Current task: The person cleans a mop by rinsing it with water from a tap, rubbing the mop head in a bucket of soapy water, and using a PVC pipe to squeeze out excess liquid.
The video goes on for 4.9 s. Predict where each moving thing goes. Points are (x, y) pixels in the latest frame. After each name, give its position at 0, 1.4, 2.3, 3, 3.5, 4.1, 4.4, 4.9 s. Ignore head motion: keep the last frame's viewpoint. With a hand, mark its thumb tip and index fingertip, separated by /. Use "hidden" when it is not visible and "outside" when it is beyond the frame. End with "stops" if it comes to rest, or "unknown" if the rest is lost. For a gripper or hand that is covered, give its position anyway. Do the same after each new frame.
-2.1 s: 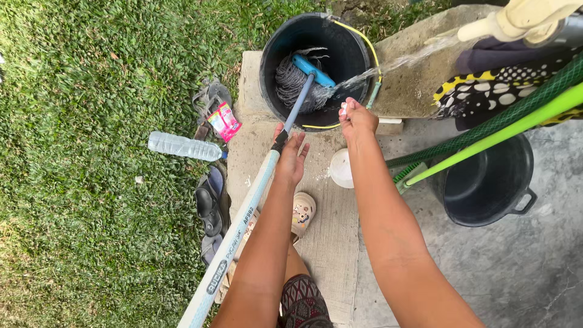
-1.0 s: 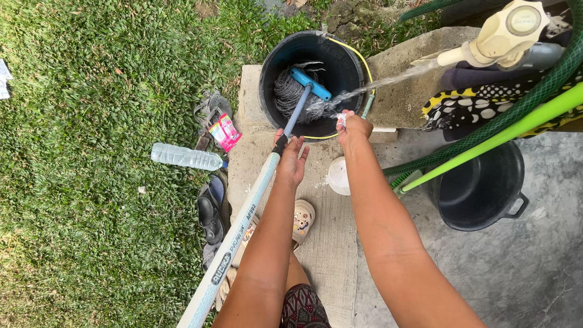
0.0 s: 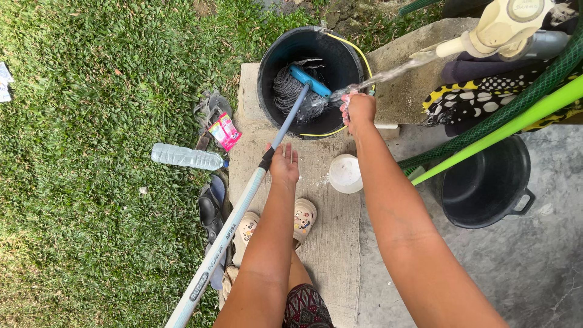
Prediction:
string mop with blue head and white handle: (261, 170) (263, 131) (274, 116) (275, 122) (277, 127) (276, 124) (271, 118) (269, 117)
left hand: (280, 146)/(269, 143) (281, 103)/(284, 98) (287, 91)/(303, 90) (289, 96)/(305, 94) (291, 105)/(306, 103) (284, 100)/(304, 96) (279, 94)/(301, 90) (276, 96)/(297, 92)
right hand: (352, 91)/(345, 100) (343, 84)/(338, 73) (369, 71)/(364, 70) (356, 66)/(353, 52) (347, 95)/(344, 90) (349, 72)/(342, 70) (352, 67)/(345, 64) (353, 64)/(347, 58)

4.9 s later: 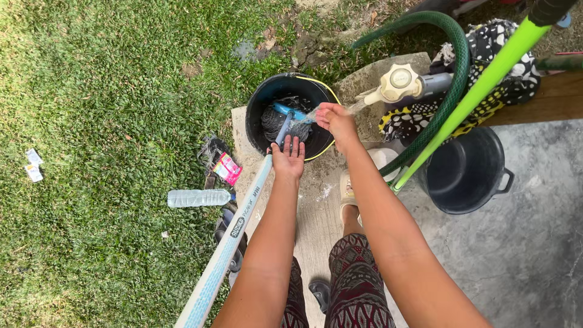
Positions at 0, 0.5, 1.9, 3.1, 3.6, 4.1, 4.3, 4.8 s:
string mop with blue head and white handle: (268, 161) (266, 159) (306, 147) (353, 126) (360, 121) (356, 133) (355, 138) (361, 140)
left hand: (270, 144)/(287, 137) (269, 141)/(282, 136) (316, 116)/(325, 112) (345, 109)/(354, 108) (349, 132)/(346, 111) (342, 141)/(341, 118) (344, 142)/(346, 108) (336, 141)/(345, 124)
right hand: (324, 111)/(320, 107) (328, 115)/(324, 106) (339, 107)/(332, 99) (355, 104)/(349, 95) (352, 128)/(345, 115) (348, 134)/(349, 128) (340, 140)/(340, 134) (350, 142)/(350, 137)

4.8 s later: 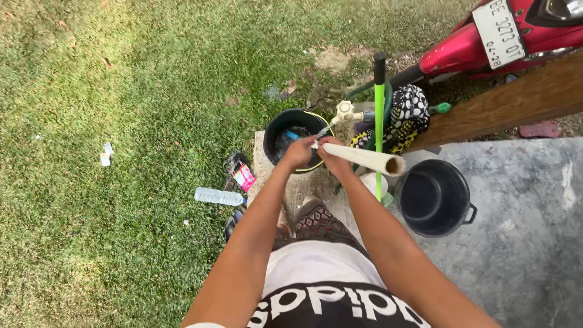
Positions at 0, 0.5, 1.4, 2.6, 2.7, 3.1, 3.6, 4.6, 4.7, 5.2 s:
string mop with blue head and white handle: (328, 148) (323, 131) (321, 122) (322, 127) (317, 133) (316, 150) (322, 133) (311, 127) (306, 128) (316, 136)
left hand: (309, 146)/(318, 136) (293, 136)/(295, 120) (296, 145)/(298, 131) (291, 143)/(292, 133) (291, 145)/(292, 133) (291, 151)/(291, 142) (292, 144)/(291, 132) (303, 139)/(298, 120) (302, 141)/(297, 124) (299, 154)/(299, 141)
right hand: (318, 147)/(319, 144) (323, 125)/(326, 122) (325, 89)/(326, 103) (337, 93)/(345, 106) (320, 116)/(328, 120) (313, 146)/(312, 153) (337, 99)/(339, 108) (323, 88)/(322, 86) (310, 108)/(310, 107) (322, 102)/(326, 120)

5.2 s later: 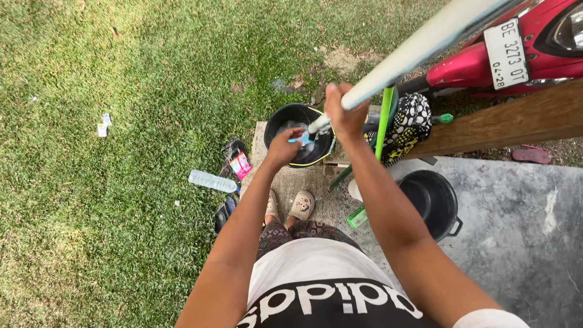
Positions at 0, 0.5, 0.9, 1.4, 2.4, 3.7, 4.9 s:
string mop with blue head and white handle: (321, 122) (318, 123) (317, 129) (316, 124) (311, 119) (311, 135) (306, 132)
left hand: (299, 142)/(301, 130) (296, 143)/(300, 129) (298, 147)/(300, 135) (296, 142)/(297, 130) (300, 138)/(301, 123) (319, 150)/(308, 122) (307, 139)/(309, 126)
right hand: (331, 88)/(332, 107) (311, 108)/(315, 119) (321, 106)/(321, 117) (323, 95)/(324, 101) (319, 90)/(320, 92) (299, 133)/(309, 133) (338, 112)/(345, 110)

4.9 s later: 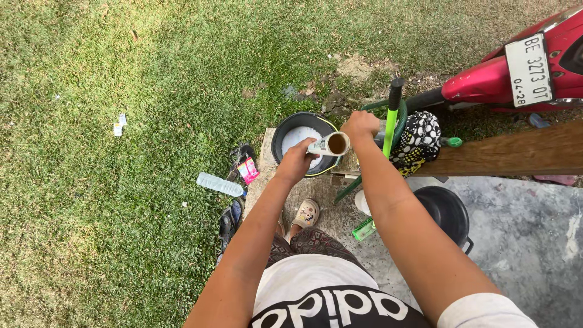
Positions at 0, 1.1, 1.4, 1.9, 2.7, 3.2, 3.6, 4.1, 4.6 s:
string mop with blue head and white handle: (315, 148) (344, 148) (336, 146) (315, 182) (299, 166) (293, 156) (291, 168) (287, 186) (286, 181)
left hand: (315, 155)/(318, 142) (293, 170)/(295, 159) (294, 169)/(295, 159) (316, 159)/(313, 167) (292, 197)/(290, 193) (291, 169)/(288, 165) (296, 168)/(291, 177) (277, 191)/(272, 199) (275, 139)/(303, 158)
right hand: (349, 126)/(357, 125) (359, 135)/(358, 136) (325, 148)/(326, 148) (307, 169)/(300, 168) (268, 199)/(268, 192) (270, 208)/(268, 203) (303, 168)/(301, 168) (302, 147)/(300, 151) (291, 162)/(288, 163)

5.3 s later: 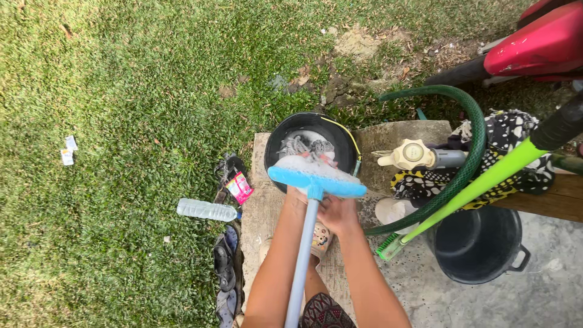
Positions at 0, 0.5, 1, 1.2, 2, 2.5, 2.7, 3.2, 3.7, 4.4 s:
string mop with blue head and white handle: (306, 239) (311, 258) (317, 253) (316, 249) (300, 255) (315, 253) (321, 251) (324, 245) (318, 241) (330, 284)
left hand: (290, 157)/(321, 158) (301, 179)/(323, 185) (327, 176)/(328, 185) (326, 174)/(327, 183) (298, 184)/(314, 189) (311, 172)/(319, 178) (318, 172)/(319, 175) (321, 172)/(314, 169) (305, 172)/(320, 180) (334, 227)/(354, 238)
right hand: (341, 180)/(324, 189) (332, 149)/(317, 149) (312, 145)/(322, 132) (310, 147)/(321, 130) (350, 144)/(336, 129) (326, 122)/(321, 136) (315, 130)/(329, 138) (305, 134)/(316, 138) (323, 164)/(323, 158) (342, 267)/(363, 272)

